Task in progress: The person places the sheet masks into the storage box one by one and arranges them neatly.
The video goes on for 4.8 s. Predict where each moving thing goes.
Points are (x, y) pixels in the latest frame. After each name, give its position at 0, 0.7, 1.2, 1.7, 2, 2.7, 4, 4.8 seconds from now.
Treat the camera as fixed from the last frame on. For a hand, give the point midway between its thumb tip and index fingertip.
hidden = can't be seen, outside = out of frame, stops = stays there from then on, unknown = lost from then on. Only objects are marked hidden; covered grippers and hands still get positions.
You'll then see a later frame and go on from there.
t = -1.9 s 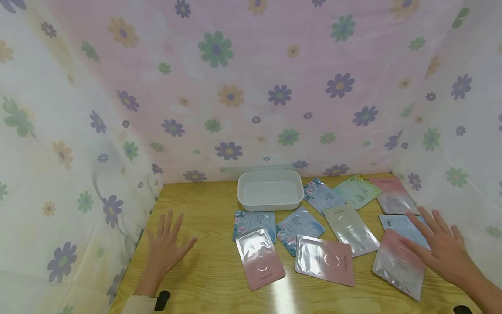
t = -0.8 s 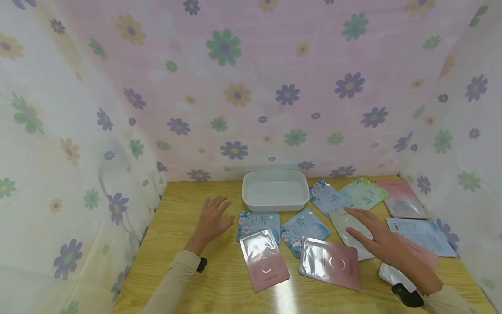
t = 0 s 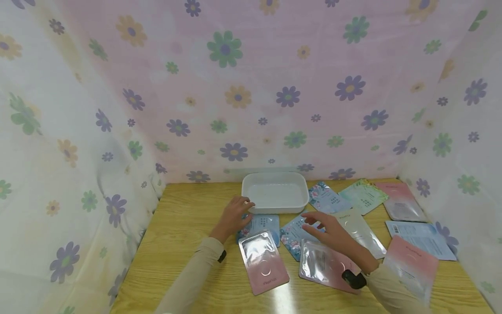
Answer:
pink and silver sheet mask packet: (264, 263) (264, 263) (264, 263) (264, 263) (265, 265) (266, 269) (277, 253) (295, 217)
right hand: (308, 222) (282, 230) (271, 232) (266, 235) (269, 235) (277, 243) (300, 233) (323, 207)

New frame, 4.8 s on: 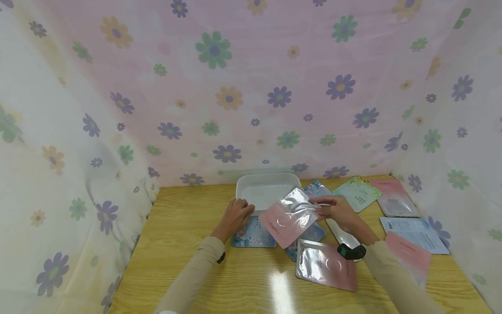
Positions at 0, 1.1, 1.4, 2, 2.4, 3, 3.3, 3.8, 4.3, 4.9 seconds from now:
pink and silver sheet mask packet: (290, 217) (278, 186) (274, 185) (270, 187) (267, 191) (267, 194) stops
right hand: (318, 206) (305, 183) (301, 184) (292, 187) (288, 189) (290, 196) (292, 197) (293, 195) (293, 193) (309, 204)

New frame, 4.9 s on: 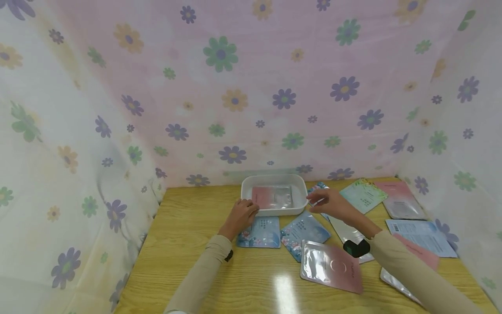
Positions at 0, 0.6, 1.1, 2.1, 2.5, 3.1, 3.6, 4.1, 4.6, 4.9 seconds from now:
right hand: (314, 204) (337, 221) (350, 233) (362, 255) (356, 262) (357, 264) (354, 263) (352, 263) (349, 260) (350, 259)

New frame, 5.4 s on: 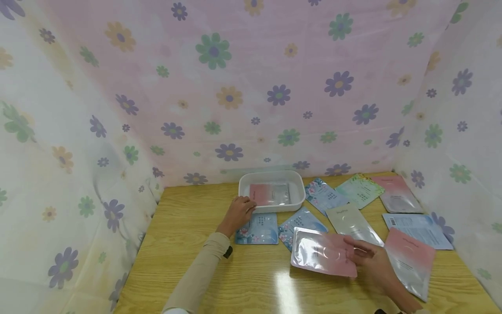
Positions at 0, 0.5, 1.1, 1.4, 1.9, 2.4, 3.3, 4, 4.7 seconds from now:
pink and silver sheet mask packet: (323, 252) (322, 241) (317, 217) (313, 207) (303, 192) (290, 183) (272, 185) (269, 191) (268, 194)
right hand: (352, 248) (352, 234) (347, 211) (342, 200) (330, 186) (315, 176) (294, 177) (287, 182) (289, 191)

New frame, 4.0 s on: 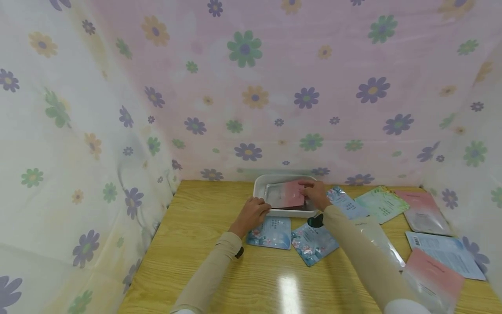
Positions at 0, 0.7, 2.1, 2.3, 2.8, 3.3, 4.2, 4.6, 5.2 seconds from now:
right hand: (305, 187) (306, 197) (327, 199) (334, 201) (356, 209) (374, 221) (426, 256) (452, 267) unknown

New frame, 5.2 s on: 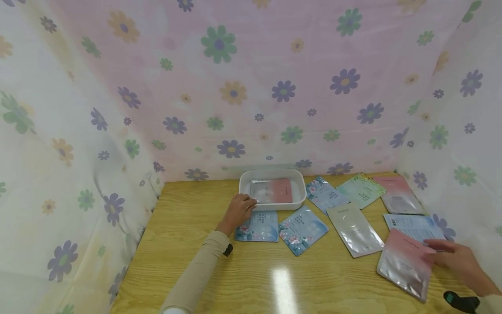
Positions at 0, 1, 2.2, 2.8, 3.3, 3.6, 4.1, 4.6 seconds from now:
pink and silver sheet mask packet: hidden (391, 268) (357, 223) (332, 209) (320, 200) (311, 199) (298, 187) (286, 181)

